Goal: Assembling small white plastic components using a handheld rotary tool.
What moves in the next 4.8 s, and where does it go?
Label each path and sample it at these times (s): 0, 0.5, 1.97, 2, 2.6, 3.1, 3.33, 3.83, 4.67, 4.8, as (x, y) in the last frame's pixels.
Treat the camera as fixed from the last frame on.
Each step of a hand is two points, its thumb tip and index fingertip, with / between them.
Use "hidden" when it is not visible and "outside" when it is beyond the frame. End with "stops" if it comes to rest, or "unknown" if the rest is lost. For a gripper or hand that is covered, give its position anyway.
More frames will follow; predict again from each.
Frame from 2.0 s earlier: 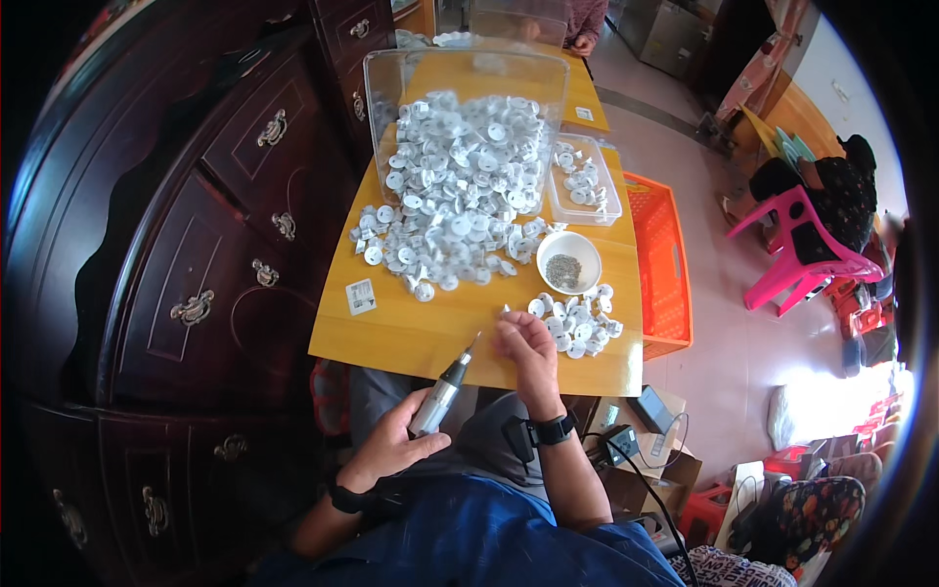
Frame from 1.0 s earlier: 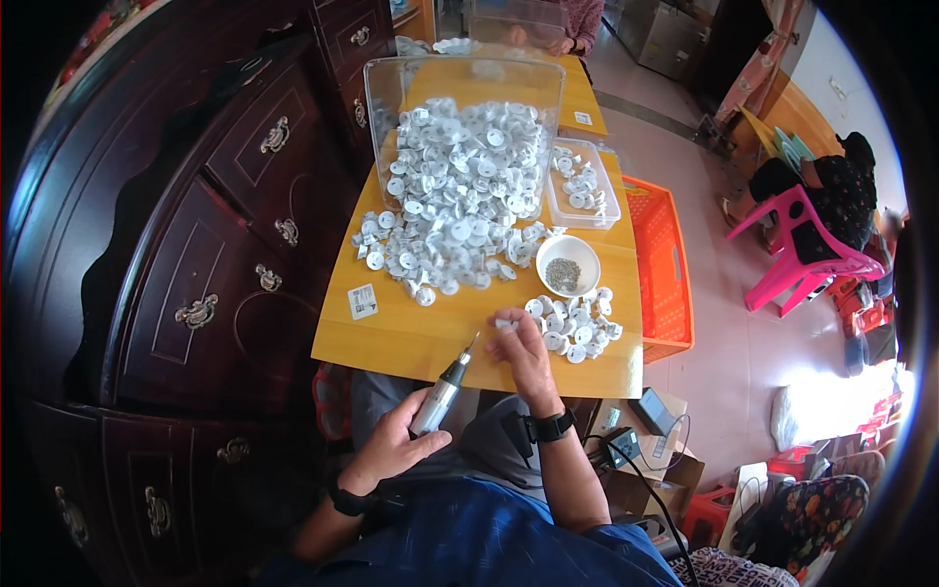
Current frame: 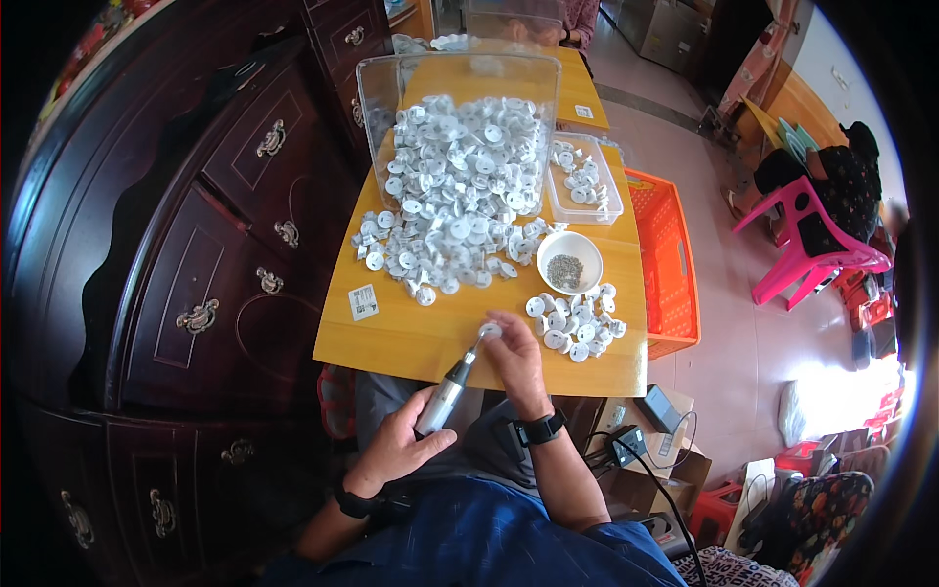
small round white plastic component: (490, 330) (486, 332) (480, 338) (480, 338) (478, 341) (482, 342) (496, 339) (526, 332) stops
left hand: (455, 434)/(444, 392) (454, 430)/(440, 385) (448, 430)/(437, 389) (448, 430)/(437, 390) (446, 423)/(439, 392) (445, 432)/(448, 404) (442, 439)/(443, 409) stops
right hand: (485, 333)/(484, 317) (483, 334)/(483, 319) (479, 342)/(478, 329) (480, 342)/(479, 329) (480, 343)/(476, 332) (481, 344)/(479, 333) (517, 343)/(509, 333) (569, 265)/(565, 258) (548, 272)/(549, 277) (500, 313)/(502, 308)

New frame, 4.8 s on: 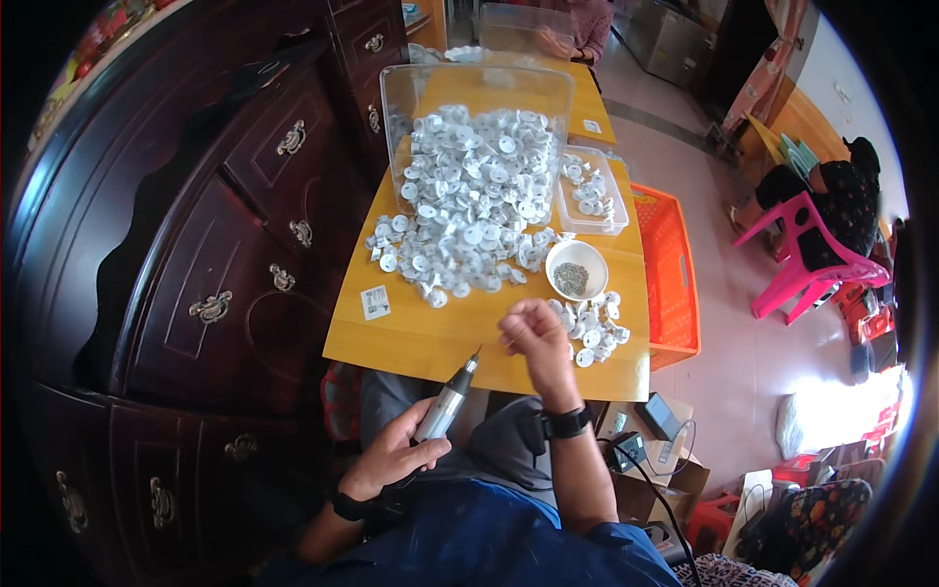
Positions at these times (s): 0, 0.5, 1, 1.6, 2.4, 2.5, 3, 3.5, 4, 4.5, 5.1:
silver handheld rotary tool: (443, 408) (433, 412) (432, 408) (424, 401) (420, 401) (422, 400) (422, 404) (421, 402) (424, 398) stops
small round white plastic component: hidden (491, 284) (491, 284) (491, 284) (493, 282) (493, 282) (488, 309) (473, 327) (465, 331) stops
left hand: (449, 444)/(448, 405) (440, 445)/(439, 407) (436, 440)/(442, 411) (434, 433)/(434, 399) (429, 436)/(428, 395) (430, 437)/(430, 397) (434, 438)/(432, 398) (432, 437)/(427, 395) (438, 429)/(430, 390) stops
right hand: (509, 317)/(512, 312) (473, 333)/(476, 333) (467, 339)/(467, 338) (463, 330)/(460, 323) (495, 292)/(495, 282) (500, 292)/(501, 285) (499, 300)/(487, 291) (464, 329)/(467, 317) (461, 333)/(458, 321) stops

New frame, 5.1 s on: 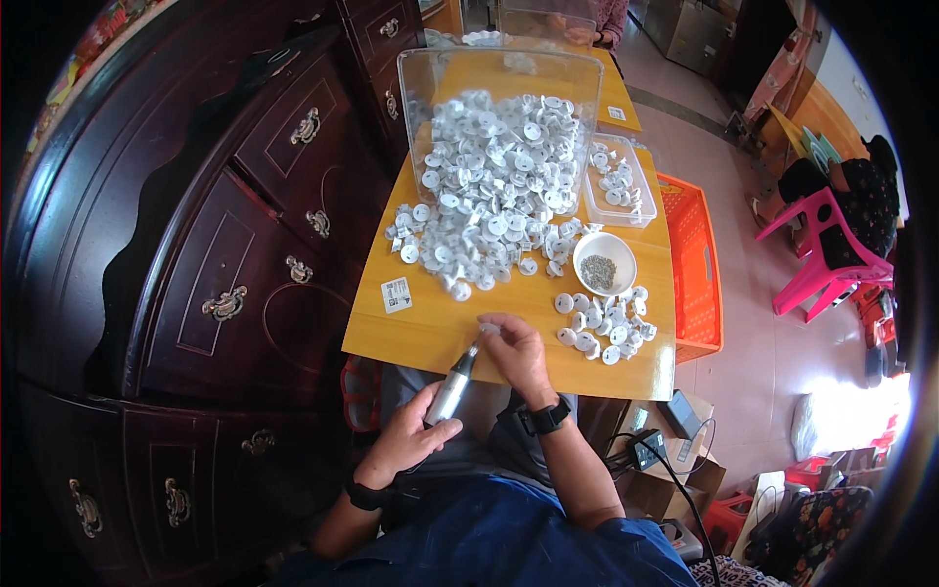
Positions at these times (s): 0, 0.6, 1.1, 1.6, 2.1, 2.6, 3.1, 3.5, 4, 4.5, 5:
left hand: (462, 423)/(454, 387) (456, 417)/(455, 388) (457, 414)/(457, 387) (460, 429)/(463, 398) (450, 431)/(454, 397) (453, 430)/(455, 395) (462, 434)/(462, 396) (459, 434)/(456, 393) (451, 429)/(456, 401) (442, 420)/(441, 383) (445, 420)/(444, 383)
right hand: (484, 332)/(481, 321) (483, 336)/(480, 323) (482, 335)/(480, 322) (532, 321)/(526, 314) (591, 262)/(594, 260) (598, 253)/(598, 251) (515, 319)/(510, 314) (490, 327)/(485, 325) (488, 331)/(483, 327) (500, 291)/(511, 272) (501, 289)/(503, 277)

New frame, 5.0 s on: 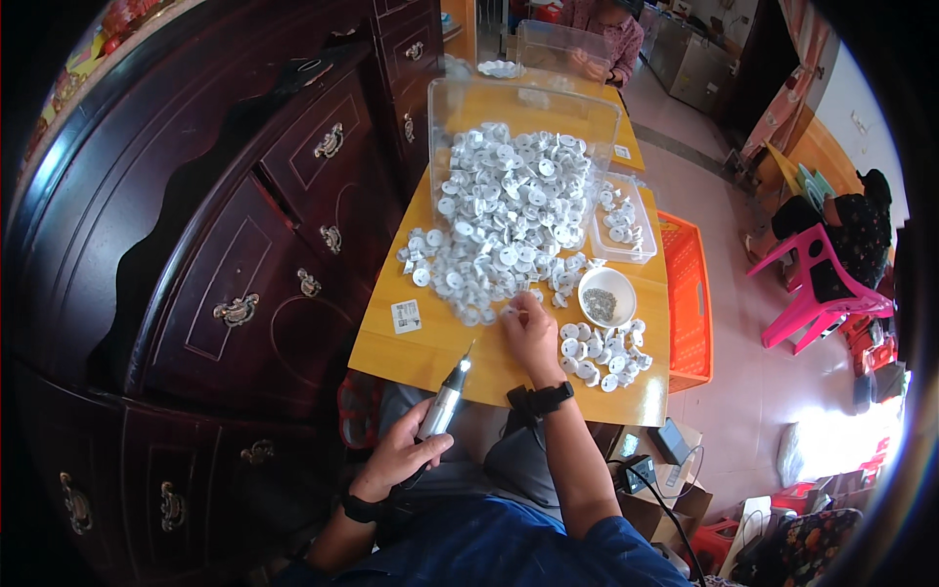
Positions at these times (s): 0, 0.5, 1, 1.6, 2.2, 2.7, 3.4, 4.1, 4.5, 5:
silver handheld rotary tool: (442, 409) (458, 413) (460, 410) (458, 409) (457, 408) (458, 405) (456, 417) (451, 420) (456, 419) (460, 420)
small round white plastic component: (512, 308) (503, 344) (497, 346) (496, 349) (496, 350) (496, 349) (566, 328) hidden hidden hidden
left hand: (452, 439)/(449, 403) (470, 442)/(466, 405) (472, 438)/(465, 402) unknown
right hand: (506, 316)/(509, 305) (501, 347)/(502, 333) (495, 351)/(496, 339) (497, 353)/(498, 339) (495, 355)/(495, 343) (495, 353)/(496, 344) (558, 355)/(551, 349) (590, 295)/(593, 295) stops

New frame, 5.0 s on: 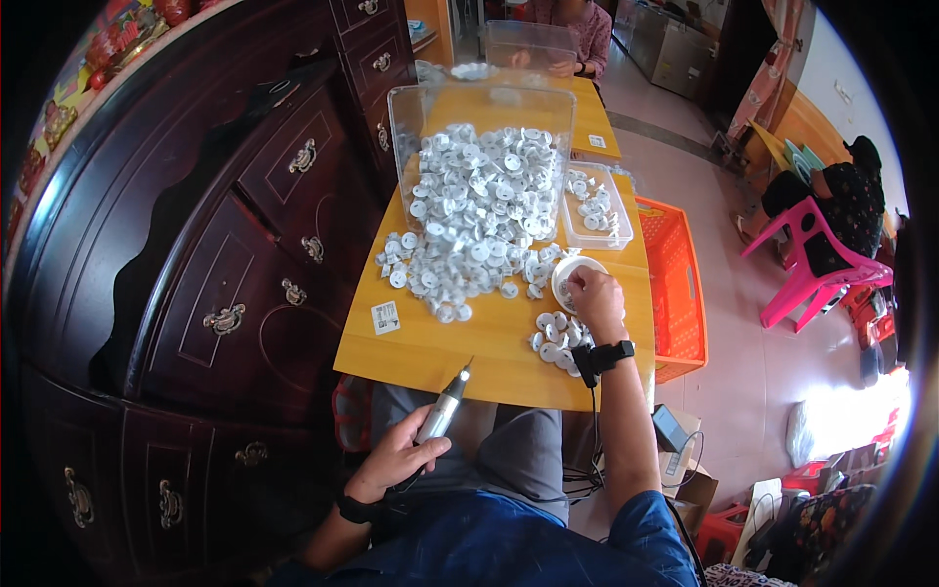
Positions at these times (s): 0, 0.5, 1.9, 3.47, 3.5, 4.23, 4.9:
left hand: (450, 442)/(448, 412) (452, 440)/(448, 407) (430, 436)/(443, 413) (456, 429)/(449, 397) stops
right hand: (571, 283)/(576, 280) (570, 272)/(572, 270) (462, 343)/(460, 337) (478, 341)/(474, 332) (477, 341)/(473, 333) (473, 349)/(472, 335) (475, 351)/(472, 335)

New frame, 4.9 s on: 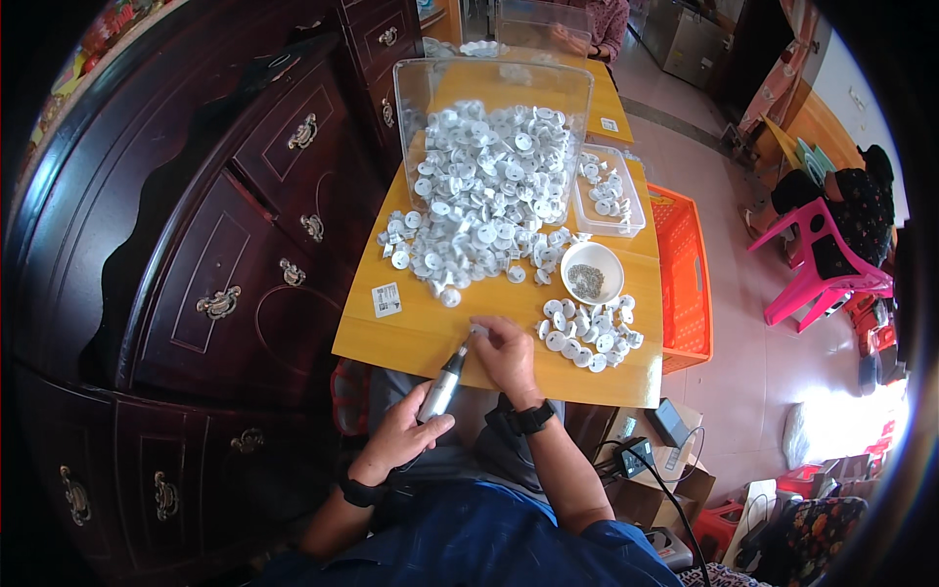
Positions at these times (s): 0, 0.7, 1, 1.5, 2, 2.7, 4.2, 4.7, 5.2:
silver handheld rotary tool: (440, 390) (438, 391) (438, 391) (436, 401) (431, 403) (429, 403) (430, 399) (414, 394) (425, 408)
left hand: (453, 418)/(446, 388) (448, 413)/(448, 392) (447, 412)/(448, 392) (431, 425)/(448, 409) (437, 432)/(444, 409) (432, 433)/(440, 408) (438, 431)/(442, 399) (426, 420)/(428, 398) (434, 441)/(434, 400)
right hand: (479, 337)/(476, 320) (476, 338)/(474, 324) (474, 337)/(473, 325) (544, 292)/(539, 278) (570, 278)/(566, 272) (598, 279)/(597, 274) (483, 312)/(482, 310) (486, 310)/(484, 309) (467, 341)/(465, 336)

